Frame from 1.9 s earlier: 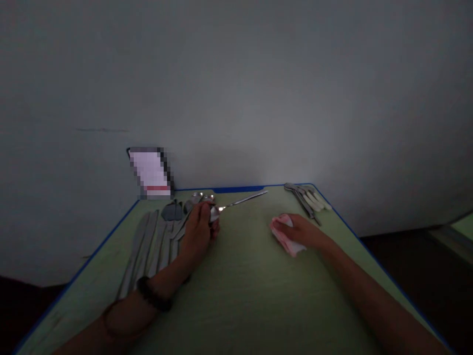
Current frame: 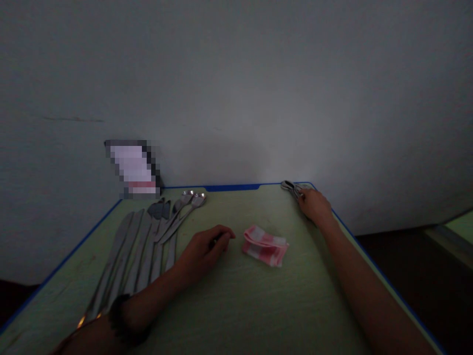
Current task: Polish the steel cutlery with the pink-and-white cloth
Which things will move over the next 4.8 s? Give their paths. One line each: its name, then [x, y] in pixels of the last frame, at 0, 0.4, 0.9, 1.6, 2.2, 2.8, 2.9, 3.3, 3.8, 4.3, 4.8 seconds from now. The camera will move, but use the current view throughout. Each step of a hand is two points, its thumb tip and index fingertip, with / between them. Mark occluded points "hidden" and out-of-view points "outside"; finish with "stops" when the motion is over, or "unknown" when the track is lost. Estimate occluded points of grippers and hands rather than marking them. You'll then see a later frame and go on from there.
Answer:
steel spoon: [173, 217] [173, 217] [173, 217] [173, 217] [173, 217] [173, 217] [173, 217] [175, 213] [179, 224] [171, 209] [209, 225]
left hand: [229, 236]/[234, 239] [230, 237]/[235, 241] [230, 238]/[235, 242] [230, 239]/[236, 242] [231, 240]/[236, 244] [195, 225]/[196, 213] [185, 222]/[182, 213] [177, 232]/[175, 219] [172, 236]/[165, 237] [165, 209]/[162, 219] [206, 233]/[204, 235]
right hand: [301, 198]/[298, 193] [299, 199]/[299, 194] [299, 200]/[297, 192] [301, 198]/[299, 197] [286, 196]/[283, 193] [231, 216]/[232, 212] [230, 213]/[231, 212] [228, 214]/[226, 218] [229, 214]/[226, 218] [229, 215]/[228, 220] [232, 210]/[233, 216]

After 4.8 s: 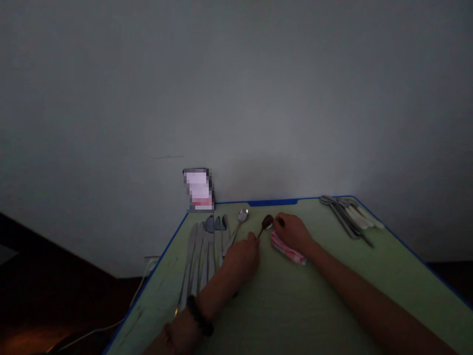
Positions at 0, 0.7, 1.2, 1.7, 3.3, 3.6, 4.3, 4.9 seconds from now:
pink-and-white cloth: [287, 250] [289, 245] [296, 222] [296, 225] [299, 233] [297, 235] [299, 227] [303, 220]
steel spoon: [258, 237] [273, 228] [272, 230] [281, 232] [287, 236] [286, 237] [293, 237] [296, 229]
left hand: [258, 244]/[254, 245] [261, 242]/[262, 239] [261, 241]/[261, 239] [270, 245]/[271, 245] [274, 250]/[275, 257] [275, 250]/[275, 257] [280, 260]/[281, 266] [276, 252]/[280, 255]
right hand: [277, 223]/[278, 229] [285, 236]/[287, 232] [308, 213]/[304, 210] [309, 211]/[301, 215] [308, 216]/[298, 221] [294, 232]/[286, 225] [299, 217]/[291, 220] [306, 210]/[296, 214]

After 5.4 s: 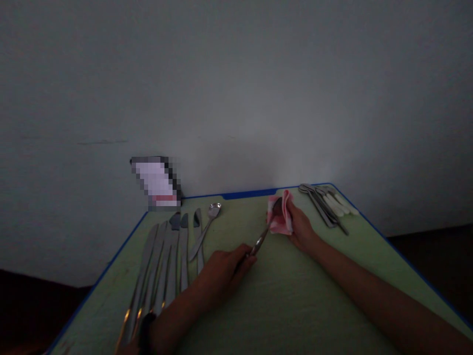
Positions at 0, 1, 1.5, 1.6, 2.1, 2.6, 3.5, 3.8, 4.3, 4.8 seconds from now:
pink-and-white cloth: [280, 213] [278, 222] [275, 217] [277, 217] [275, 224] [274, 226] [257, 214] [259, 214] [252, 225] [255, 218]
steel spoon: [264, 236] [259, 240] [258, 240] [258, 236] [257, 241] [257, 242] [247, 234] [249, 237] stops
left hand: [252, 259]/[252, 263] [246, 263]/[250, 260] [251, 261]/[248, 268] [248, 255]/[247, 264] [253, 254]/[246, 273] [253, 253]/[248, 268] [247, 247]/[240, 267] [249, 250]/[242, 269] [250, 253]/[242, 270] [249, 250]/[246, 263]
right hand: [287, 198]/[274, 207] [279, 222]/[272, 205] [275, 212]/[271, 205] [275, 218]/[271, 204] [273, 220]/[267, 210] [272, 218]/[267, 215] [258, 204]/[253, 207] [264, 200]/[253, 209] [251, 213]/[245, 217] [258, 200]/[250, 205]

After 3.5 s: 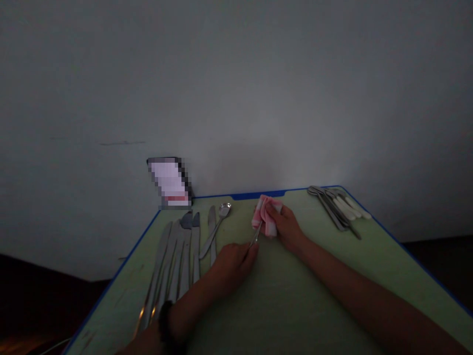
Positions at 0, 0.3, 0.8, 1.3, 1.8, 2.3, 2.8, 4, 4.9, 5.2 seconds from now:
pink-and-white cloth: [267, 215] [269, 215] [263, 225] [265, 219] [266, 218] [266, 222] [265, 222] [265, 220] [269, 218] [264, 223]
left hand: [258, 247]/[251, 267] [260, 250]/[253, 269] [261, 253]/[252, 269] [260, 250]/[257, 263] [260, 260]/[258, 270] [264, 259]/[261, 270] [264, 261]/[260, 273] [266, 262]/[259, 274] [259, 256]/[263, 262] [257, 248]/[260, 261]
right hand: [268, 205]/[263, 208] [275, 200]/[263, 209] [262, 214]/[256, 217] [269, 201]/[260, 206] [271, 200]/[262, 204] [265, 214]/[256, 211] [264, 216]/[254, 212] [265, 206]/[256, 209] [271, 200]/[262, 205] [263, 209]/[257, 213]

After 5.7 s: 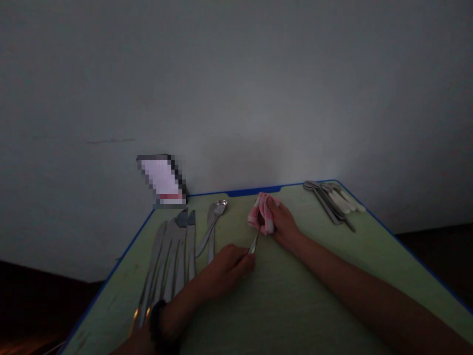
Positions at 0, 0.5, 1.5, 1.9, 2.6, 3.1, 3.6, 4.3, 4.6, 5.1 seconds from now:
steel spoon: [256, 238] [254, 233] [252, 233] [249, 228] [250, 230] [250, 231] stops
left hand: [255, 254]/[244, 275] [253, 245]/[250, 272] [254, 242]/[254, 259] [247, 233]/[249, 228] [249, 236]/[251, 223] [251, 237]/[254, 224] [252, 239]/[254, 224] stops
right hand: [268, 197]/[258, 205] [259, 205]/[254, 207] [258, 207]/[253, 208] [259, 206]/[255, 207] [258, 207]/[254, 208] [269, 194]/[256, 202] stops

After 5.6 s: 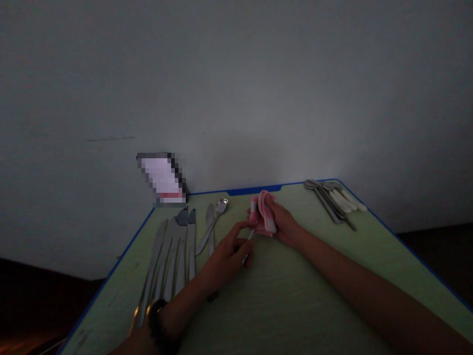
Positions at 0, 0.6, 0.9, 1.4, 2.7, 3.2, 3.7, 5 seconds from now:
pink-and-white cloth: [263, 213] [263, 213] [263, 213] [263, 214] [260, 218] [255, 221] [262, 208] [268, 205]
steel spoon: [251, 233] [252, 233] [252, 233] [252, 232] [251, 238] [249, 237] [250, 223] [245, 207]
left hand: [253, 241]/[256, 225] [253, 242]/[256, 226] [253, 242]/[257, 226] [253, 241]/[256, 226] [251, 255]/[262, 265] [252, 258]/[263, 269] [247, 234]/[253, 238] [246, 209]/[248, 224]
right hand: [266, 195]/[254, 202] [266, 195]/[254, 203] [266, 195]/[254, 204] [270, 193]/[254, 204] [257, 207]/[251, 209] [253, 211]/[247, 213] [276, 190]/[258, 195] [282, 188]/[267, 188]

